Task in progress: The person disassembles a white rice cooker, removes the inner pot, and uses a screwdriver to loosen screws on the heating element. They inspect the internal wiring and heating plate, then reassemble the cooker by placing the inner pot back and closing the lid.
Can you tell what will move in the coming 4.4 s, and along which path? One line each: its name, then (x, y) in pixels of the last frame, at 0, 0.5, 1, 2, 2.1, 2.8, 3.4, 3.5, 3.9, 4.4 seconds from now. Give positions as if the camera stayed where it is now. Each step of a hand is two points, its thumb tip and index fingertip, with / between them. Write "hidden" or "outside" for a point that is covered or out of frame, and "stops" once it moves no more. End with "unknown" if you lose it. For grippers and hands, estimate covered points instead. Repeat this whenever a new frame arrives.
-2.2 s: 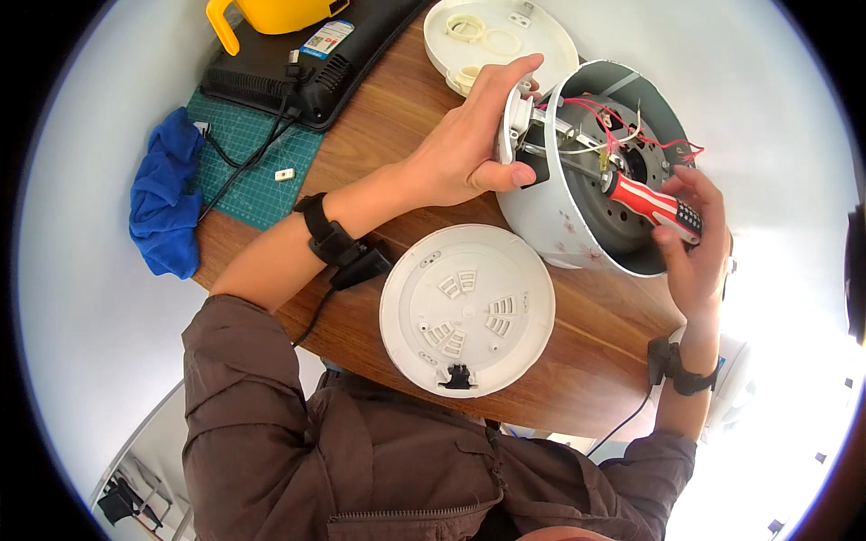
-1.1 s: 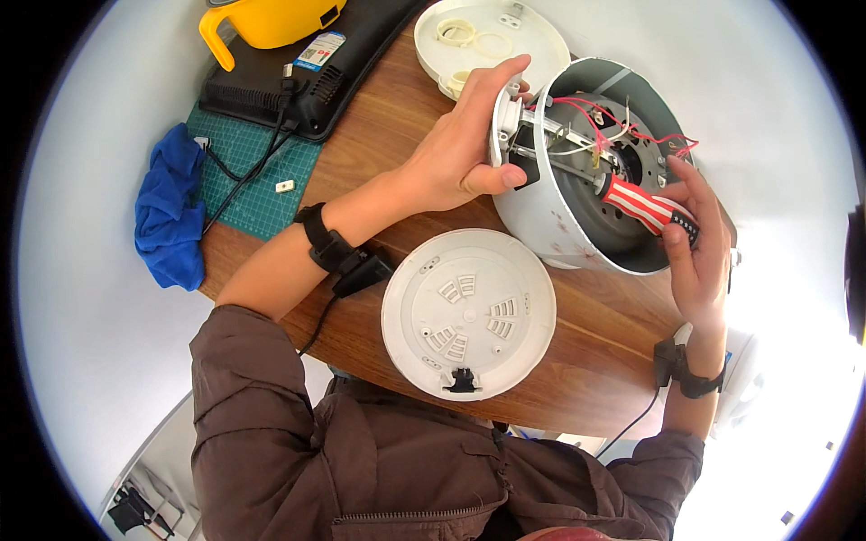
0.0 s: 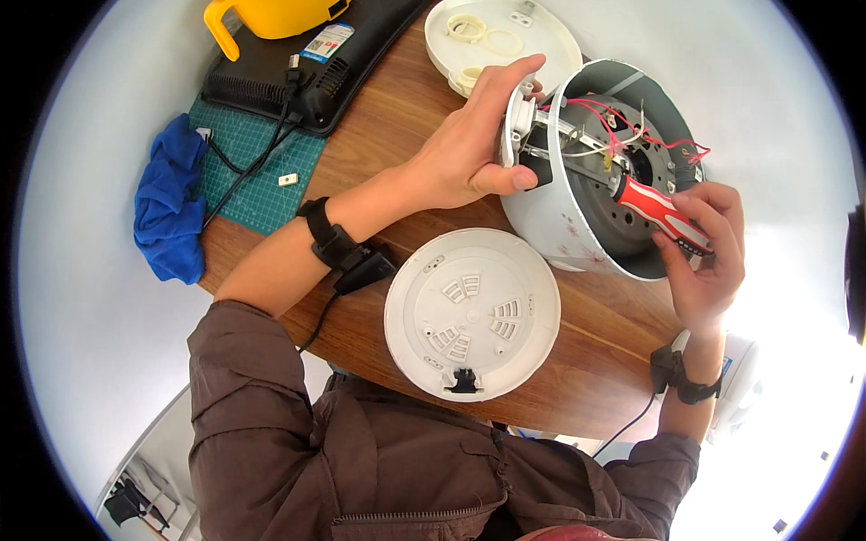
flag-patterned screwdriver: (641, 199) (640, 201) (641, 201) (655, 212) (656, 212) (696, 245) (697, 334) (684, 332) (659, 299) (658, 303)
short white wire: (628, 139) (628, 139) (628, 139) (628, 139) (628, 139) (625, 153) (677, 259) (671, 253) (660, 244) (662, 243)
left hand: (538, 198)/(534, 58) (536, 195)/(532, 58) (534, 195)/(531, 59) (544, 201)/(533, 61) (544, 200)/(533, 62) (540, 201)/(534, 62) (536, 193)/(514, 53) (532, 191)/(511, 52) (524, 185)/(500, 47) (528, 185)/(501, 47)
right hand: (660, 234)/(674, 202) (656, 235)/(677, 198) (655, 242)/(672, 182) (665, 244)/(683, 200) (666, 244)/(684, 200) (703, 280)/(727, 239) (694, 355)/(712, 341) (681, 351)/(693, 340) (659, 316)/(663, 312) (653, 322)/(667, 315)

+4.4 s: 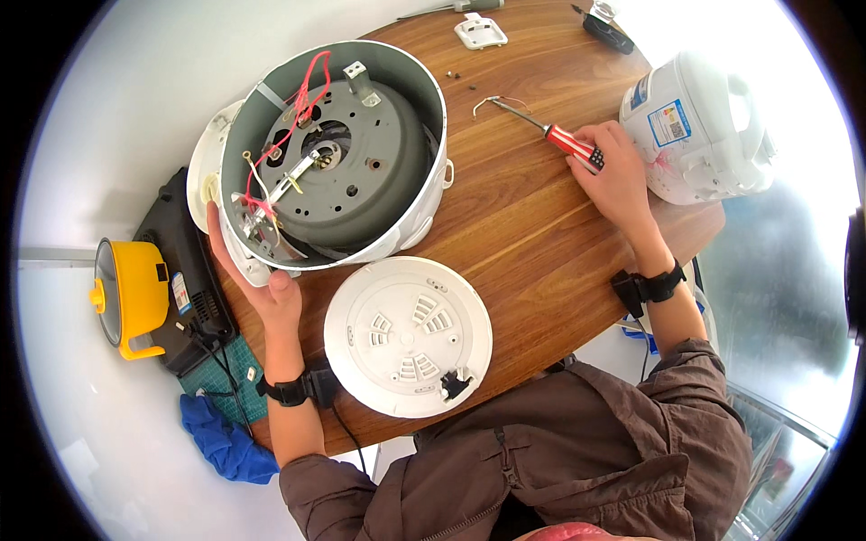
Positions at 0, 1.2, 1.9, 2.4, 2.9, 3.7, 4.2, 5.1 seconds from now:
open white rice cooker body: (336, 156) (336, 158) (335, 156) (335, 156) (329, 166) (330, 160) (322, 157) (307, 172)
flag-patterned screwdriver: (560, 138) (531, 118) (604, 172) (604, 172) (577, 151) (363, 129) (288, 152) (308, 149)
white cooker control panel: (245, 257) (250, 251) (250, 252) (249, 248) (251, 243) (260, 242) (264, 243) (265, 249)
short white wire: (491, 99) (494, 98) (491, 99) (486, 87) (520, 92) hidden hidden hidden
left hand: (283, 274)/(208, 208) (286, 274)/(213, 202) (286, 274)/(213, 205) (286, 273)/(214, 203) (298, 269)/(221, 193) (324, 259)/(214, 208) (328, 275)/(225, 205) (329, 290)/(232, 206)
right hand: (577, 156)/(581, 136) (549, 132)/(556, 124) (511, 102)/(521, 102) (502, 105)/(515, 94) (586, 170)/(597, 146) (444, 109)/(405, 77) (354, 117)/(318, 105) (376, 131)/(323, 112)

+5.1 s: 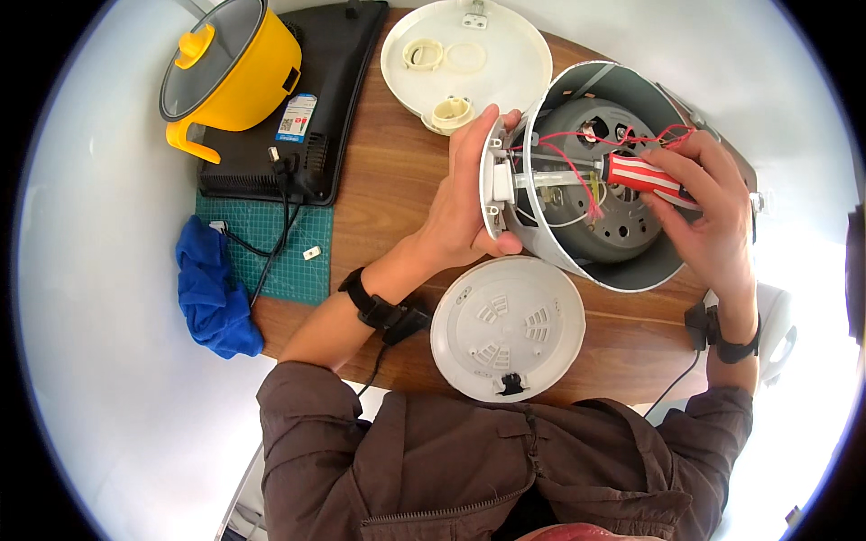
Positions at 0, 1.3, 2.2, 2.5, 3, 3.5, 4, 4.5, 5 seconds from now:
flag-patterned screwdriver: (632, 172) (634, 168) (635, 171) (630, 168) (633, 162) (632, 171) (637, 167) (658, 175) (694, 206)
white cooker control panel: (492, 179) (488, 178) (479, 180) (477, 180) (477, 183) (478, 181) (477, 181) (479, 180) (470, 179)
left hand: (526, 265)/(484, 107) (512, 260)/(477, 105) (504, 260)/(459, 105) (502, 263)/(456, 107) (500, 266)/(453, 109) (501, 265)/(453, 107) (500, 264)/(454, 108) (505, 259)/(459, 108) (498, 257)/(450, 107)
right hand: (656, 200)/(654, 158) (667, 188)/(700, 138) (672, 188)/(683, 138) (669, 196)/(676, 149) (680, 200)/(677, 135) (667, 197)/(661, 143) (666, 197)/(664, 159) (688, 206)/(694, 168) (705, 241)/(728, 205)

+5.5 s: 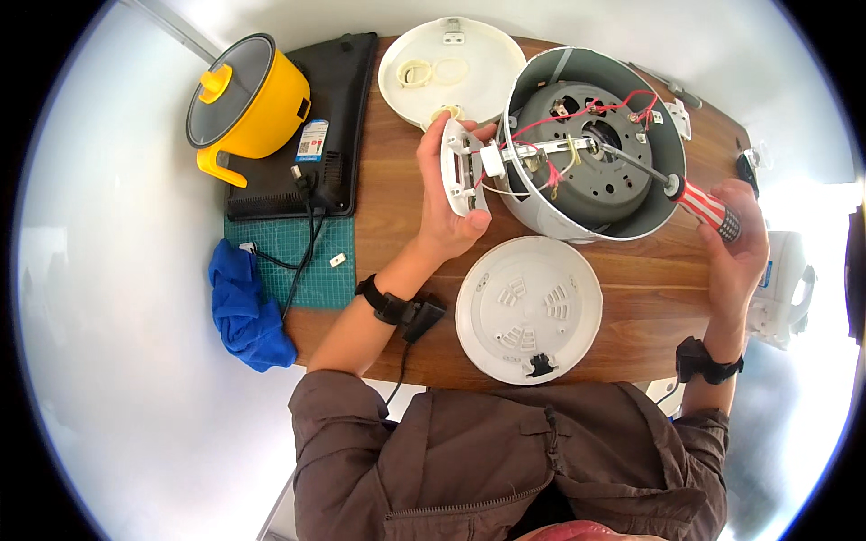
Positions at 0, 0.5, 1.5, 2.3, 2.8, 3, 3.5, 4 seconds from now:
flag-patterned screwdriver: (689, 197) (621, 273) (595, 279) (583, 287) (579, 288) (571, 302) (644, 229) (505, 245)
white cooker control panel: (460, 168) (491, 180) (485, 188) stops
left hand: (489, 221)/(441, 112) (514, 238)/(455, 120) (487, 157)/(501, 136) (486, 154)/(498, 142) (489, 152)/(495, 142) (488, 151)/(497, 141) (481, 158)/(494, 144) (491, 157)/(498, 147)
right hand: (700, 228)/(718, 194) (638, 298)/(651, 264) (610, 300)/(618, 271) (600, 307)/(607, 278) (599, 307)/(605, 281) (598, 313)/(601, 285) (646, 265)/(639, 231) (495, 270)/(530, 197)

